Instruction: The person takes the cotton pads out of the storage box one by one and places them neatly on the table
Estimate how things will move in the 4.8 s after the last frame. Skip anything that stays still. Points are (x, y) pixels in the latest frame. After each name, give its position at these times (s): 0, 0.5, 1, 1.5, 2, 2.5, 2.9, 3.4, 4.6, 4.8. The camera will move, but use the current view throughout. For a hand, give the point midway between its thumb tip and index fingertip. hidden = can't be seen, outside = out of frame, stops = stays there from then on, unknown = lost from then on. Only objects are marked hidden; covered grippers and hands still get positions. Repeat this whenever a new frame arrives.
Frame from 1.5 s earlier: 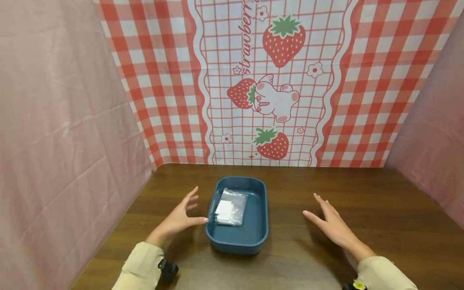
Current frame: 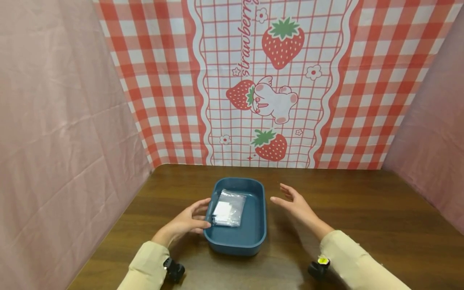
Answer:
clear zip bag with white cotton pad: (229, 209) (229, 209) (229, 209) (229, 209) (229, 209) (229, 209) (228, 208) (228, 205) (239, 199) (242, 201)
right hand: (281, 190) (269, 185) (257, 182) (245, 181) (233, 185) (226, 201) (228, 208) (228, 205) (240, 200) (243, 201)

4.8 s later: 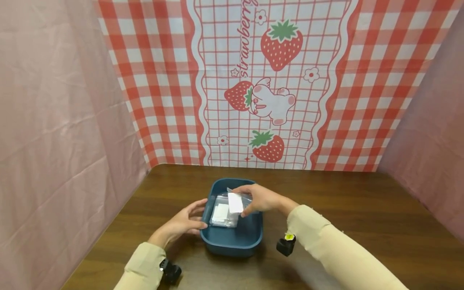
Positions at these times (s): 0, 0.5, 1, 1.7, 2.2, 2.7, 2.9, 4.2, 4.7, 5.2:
clear zip bag with white cotton pad: (239, 202) (250, 204) (266, 205) (283, 211) (288, 215) stops
right hand: (240, 202) (250, 204) (266, 205) (285, 211) (289, 215) (287, 218) (287, 217) (288, 195) (279, 190) (266, 185)

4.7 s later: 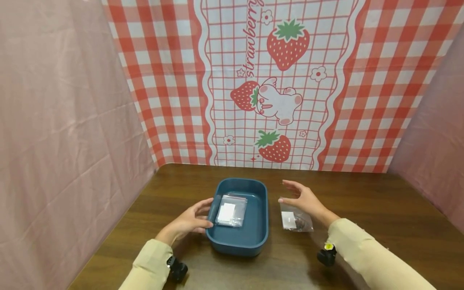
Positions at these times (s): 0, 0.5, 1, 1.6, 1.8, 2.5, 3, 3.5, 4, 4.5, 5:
clear zip bag with white cotton pad: (231, 211) (231, 211) (231, 211) (231, 211) (231, 211) (231, 211) (231, 211) (229, 211) (232, 207) (236, 199) (242, 194)
right hand: (285, 190) (272, 185) (259, 177) (244, 178) (238, 178) (228, 190) (227, 203) (230, 211) (231, 205) (234, 198) (240, 195)

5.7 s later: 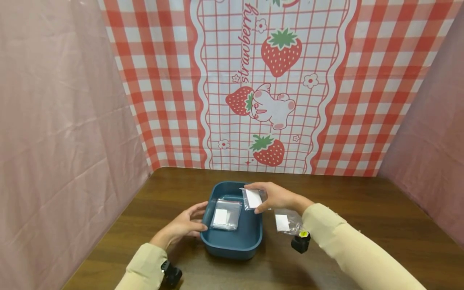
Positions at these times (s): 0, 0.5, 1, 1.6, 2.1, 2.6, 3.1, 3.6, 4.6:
clear zip bag with white cotton pad: (254, 198) (272, 197) (289, 207) (306, 220) (317, 223) (314, 221) stops
right hand: (253, 198) (270, 196) (287, 206) (306, 220) (317, 223) (318, 223) (317, 224) (310, 215) (290, 202)

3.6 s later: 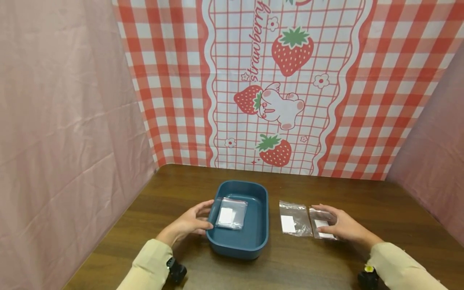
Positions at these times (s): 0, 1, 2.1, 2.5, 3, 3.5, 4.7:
right hand: (317, 217) (297, 204) (271, 191) (264, 187) (256, 181) (246, 177) (227, 199)

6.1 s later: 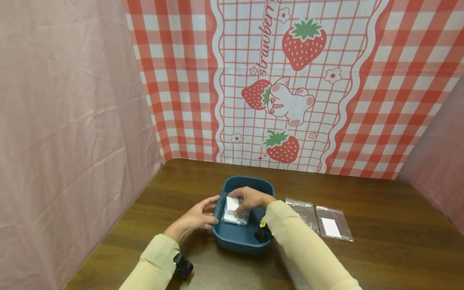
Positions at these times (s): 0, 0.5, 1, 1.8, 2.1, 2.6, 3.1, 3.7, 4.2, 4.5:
clear zip bag with white cotton pad: (236, 205) (236, 197) (245, 196) (266, 210) (278, 219) (296, 240) (307, 263) (310, 266) stops
right hand: (235, 204) (234, 196) (243, 195) (264, 210) (274, 218) (293, 239) (305, 262) (307, 271) (308, 269) (304, 252)

